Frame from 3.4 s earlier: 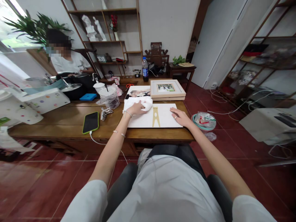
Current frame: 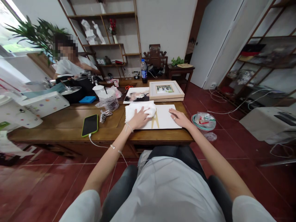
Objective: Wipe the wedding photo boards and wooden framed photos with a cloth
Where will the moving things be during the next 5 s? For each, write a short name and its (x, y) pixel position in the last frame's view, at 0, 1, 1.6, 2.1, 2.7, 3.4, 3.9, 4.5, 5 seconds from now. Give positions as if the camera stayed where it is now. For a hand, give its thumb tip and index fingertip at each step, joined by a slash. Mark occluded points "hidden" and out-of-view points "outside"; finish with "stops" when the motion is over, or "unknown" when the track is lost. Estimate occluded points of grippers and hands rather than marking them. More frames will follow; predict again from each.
white cloth: (140, 111) (145, 109) (147, 121) (150, 107) (157, 128) (162, 120) (156, 117) (159, 107) (159, 126)
left hand: (150, 118)/(152, 115) (156, 114)/(157, 113) (156, 130)/(159, 130) (163, 109)/(161, 110) (171, 140)/(169, 137) (175, 129)/(174, 125) (168, 122)/(167, 120) (169, 110)/(166, 110) (171, 139)/(170, 135)

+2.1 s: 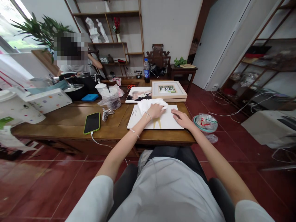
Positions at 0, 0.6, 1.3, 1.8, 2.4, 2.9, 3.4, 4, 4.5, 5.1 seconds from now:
white cloth: (152, 107) (159, 128) (164, 121) (158, 117) (161, 107) (161, 126) (157, 106) (161, 125) (155, 106) (156, 127)
left hand: (165, 109)/(163, 110) (173, 141)/(171, 138) (177, 129)/(176, 126) (170, 122)/(169, 121) (171, 110)/(168, 111) (173, 139)/(172, 136) (168, 113)/(167, 112) (172, 137)/(172, 134) (165, 112)/(164, 110) (163, 138)/(168, 135)

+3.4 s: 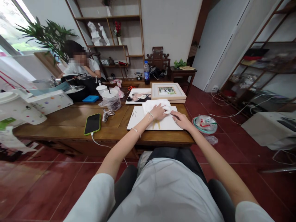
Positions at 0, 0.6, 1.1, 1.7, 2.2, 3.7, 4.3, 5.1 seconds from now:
white cloth: (156, 107) (160, 126) (154, 107) (155, 128) (147, 107) (139, 114) (137, 111) (137, 124)
left hand: (168, 114)/(166, 113) (171, 138)/(171, 135) (165, 113)/(163, 111) (162, 139)/(167, 136) (157, 111)/(155, 112) (144, 124)/(145, 126) (146, 118)/(144, 120) (140, 136)/(144, 139)

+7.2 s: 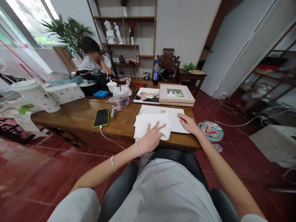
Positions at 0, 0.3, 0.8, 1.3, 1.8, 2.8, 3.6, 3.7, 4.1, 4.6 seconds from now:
white cloth: (152, 126) (150, 113) (159, 109) (163, 126) (167, 115) (169, 111) (167, 130) (167, 129) (162, 110) (163, 128)
left hand: (156, 138)/(165, 137) (158, 122)/(159, 121) (166, 115)/(170, 115) (171, 138)/(173, 136) (176, 124)/(178, 122) (180, 115)/(181, 115) (175, 142)/(177, 141) (175, 142)/(176, 140) (170, 117)/(172, 115) (171, 140)/(172, 138)

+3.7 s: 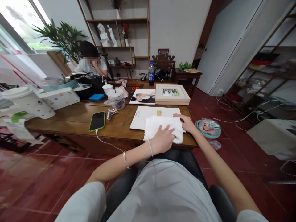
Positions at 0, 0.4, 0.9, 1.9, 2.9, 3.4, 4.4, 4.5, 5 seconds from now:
white cloth: (163, 129) (158, 110) (160, 128) (155, 114) (153, 108) (143, 115) (142, 113) (141, 118) (140, 116)
left hand: (172, 141)/(173, 140) (166, 116)/(168, 115) (168, 140)/(169, 138) (161, 121)/(164, 120) (162, 111)/(160, 112) (150, 122)/(151, 122) (148, 119)/(150, 116) (144, 124)/(148, 122) (146, 122)/(145, 121)

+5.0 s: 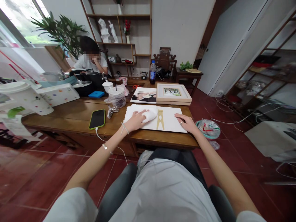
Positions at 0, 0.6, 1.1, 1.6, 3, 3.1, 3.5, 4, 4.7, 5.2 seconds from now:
white cloth: (141, 115) (138, 119) (142, 114) (151, 110) (161, 127) (161, 128) (160, 112) (163, 126) (167, 109) (162, 114)
left hand: (147, 121)/(146, 121) (141, 128)/(144, 127) (146, 116)/(144, 117) (159, 114)/(159, 114) (169, 139)/(170, 137) (169, 141)/(171, 138) (169, 119)/(172, 115) (174, 135)/(174, 132) (179, 109)/(176, 110) (172, 120)/(172, 120)

